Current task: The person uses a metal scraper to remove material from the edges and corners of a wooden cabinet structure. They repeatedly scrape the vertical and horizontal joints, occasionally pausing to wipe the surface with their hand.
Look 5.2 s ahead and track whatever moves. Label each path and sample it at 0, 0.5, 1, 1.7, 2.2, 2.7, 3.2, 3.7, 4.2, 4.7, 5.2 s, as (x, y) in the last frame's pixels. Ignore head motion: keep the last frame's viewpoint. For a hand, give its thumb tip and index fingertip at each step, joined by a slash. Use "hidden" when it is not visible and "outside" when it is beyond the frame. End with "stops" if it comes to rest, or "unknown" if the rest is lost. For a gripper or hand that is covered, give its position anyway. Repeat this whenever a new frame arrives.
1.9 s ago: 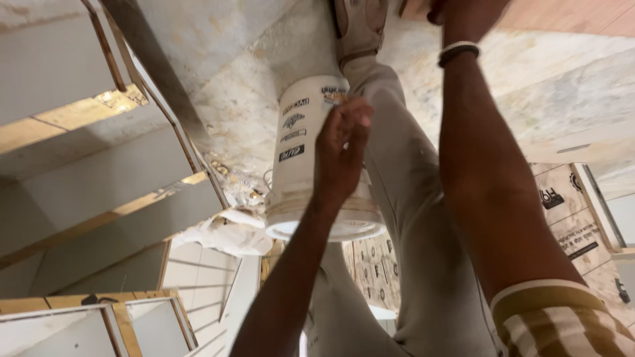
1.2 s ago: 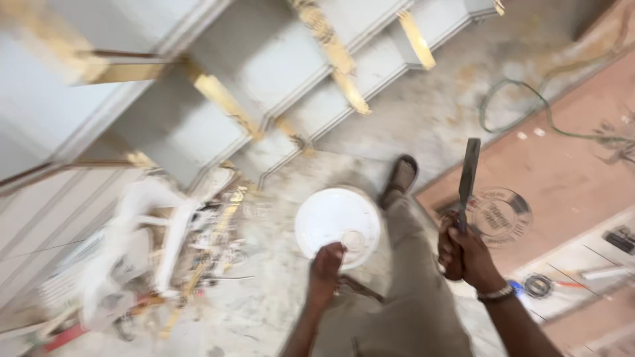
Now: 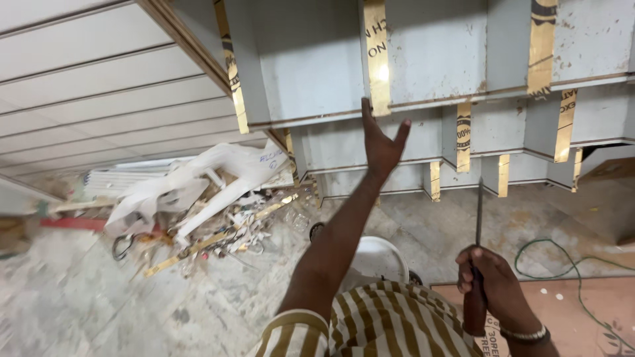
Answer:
flat metal scraper with brown wooden handle: (477, 256) (474, 209) (473, 164) (481, 153) (461, 155) (461, 137) (458, 152) (425, 229) (417, 168) (426, 102) (416, 89)
left hand: (409, 123)/(364, 99) (418, 141)/(387, 112) (419, 128)/(381, 106) (399, 115)/(387, 115) (397, 197)/(385, 182) (414, 230)/(401, 229) (407, 157)/(410, 155) (438, 225)/(434, 208) (433, 168)/(439, 142) (443, 96)/(438, 86) (426, 78)/(432, 79)
right hand: (478, 250)/(462, 263) (474, 199)/(456, 211) (470, 161)/(460, 163) (485, 149)/(468, 170) (466, 155)/(452, 173) (475, 134)/(453, 154) (452, 156)/(439, 163) (430, 226)/(415, 231) (417, 172)/(419, 153) (404, 116)/(401, 96) (412, 108)/(403, 84)

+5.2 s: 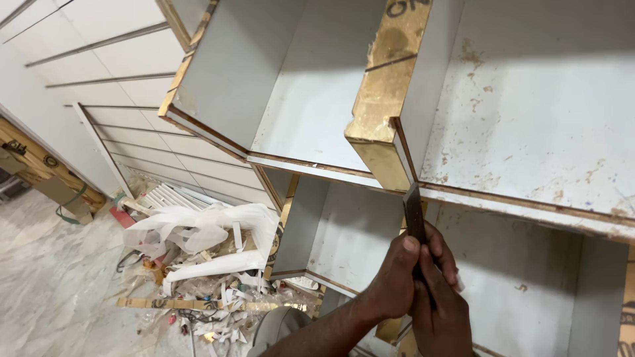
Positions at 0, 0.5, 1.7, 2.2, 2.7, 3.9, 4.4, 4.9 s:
flat metal scraper with brown wooden handle: (421, 258) (414, 270) (410, 278) (412, 280) (414, 279) (417, 278) (412, 277) (413, 274)
left hand: (406, 238)/(436, 254) (403, 241)/(423, 264) (403, 246)/(418, 269) (400, 248)/(421, 271) (398, 247)/(420, 269) (406, 244)/(421, 268) stops
right hand: (421, 285)/(421, 249) (412, 282)/(417, 251) (412, 297)/(414, 267) (418, 304)/(419, 271) (418, 306)/(420, 274) (421, 304)/(422, 272) (417, 304)/(420, 271) (415, 301)/(419, 268)

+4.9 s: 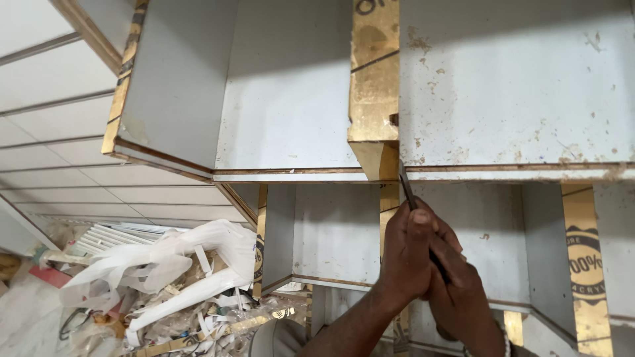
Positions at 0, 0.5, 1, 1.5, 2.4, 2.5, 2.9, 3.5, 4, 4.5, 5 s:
flat metal scraper with brown wooden handle: (425, 242) (422, 237) (420, 234) (419, 234) (421, 240) (421, 238) (424, 254) (445, 268) (448, 272) (410, 255) (410, 244)
left hand: (418, 215)/(434, 229) (417, 217)/(432, 232) (419, 214)/(432, 227) (415, 216)/(430, 227) (419, 217)/(432, 230) (418, 216)/(432, 229) (424, 224)/(436, 234) (376, 162)/(388, 149) (381, 161)/(361, 149) (381, 165)/(346, 62) (379, 190)/(361, 115)
right hand: (427, 266)/(421, 235) (426, 267)/(420, 236) (426, 265)/(420, 234) (427, 265)/(419, 231) (427, 266)/(420, 233) (427, 266)/(421, 232) (428, 273)/(423, 241) (439, 280)/(439, 245) (442, 282)/(445, 240) (410, 263)/(412, 225) (411, 260)/(413, 221)

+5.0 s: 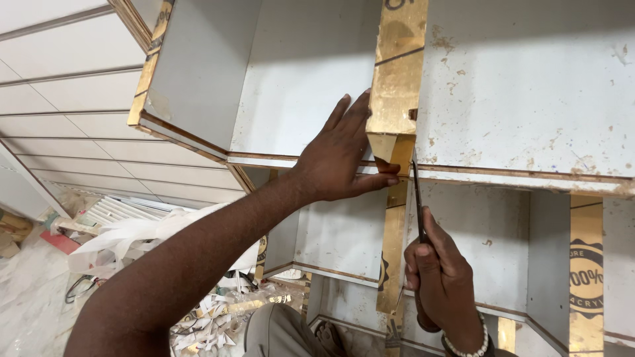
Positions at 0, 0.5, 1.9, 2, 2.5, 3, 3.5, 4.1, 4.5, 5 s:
flat metal scraper with brown wooden handle: (423, 239) (421, 244) (423, 243) (421, 238) (418, 239) (418, 240) (414, 235) (415, 237) (413, 229) (414, 238)
left hand: (397, 182)/(386, 106) (395, 181)/(388, 118) (428, 204)/(407, 218) (427, 204)/(407, 217) (426, 205)/(405, 218) (424, 206)/(406, 218) (424, 203)/(405, 216) stops
right hand: (422, 254)/(427, 217) (422, 259)/(424, 223) (422, 252)/(414, 229) (422, 252)/(413, 229) (418, 252)/(410, 231) (420, 252)/(411, 233) (417, 251)/(410, 231) stops

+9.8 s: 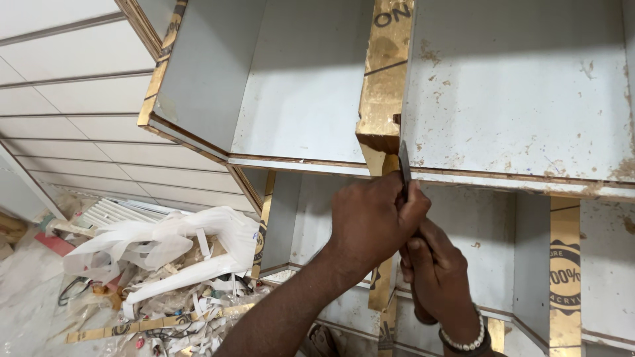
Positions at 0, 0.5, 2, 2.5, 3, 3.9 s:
flat metal scraper with brown wooden handle: (414, 229) (409, 223) (456, 287) (453, 281) (406, 236) (402, 230)
left hand: (419, 189)/(400, 205) (417, 186)/(399, 204) (399, 139)/(374, 150) (412, 145)/(423, 139) (382, 167)/(332, 118) (405, 190)/(386, 202)
right hand: (414, 243)/(405, 219) (412, 240)/(404, 217) (458, 286)/(462, 244) (454, 281)/(463, 239) (404, 243)/(409, 205) (401, 241)/(393, 218)

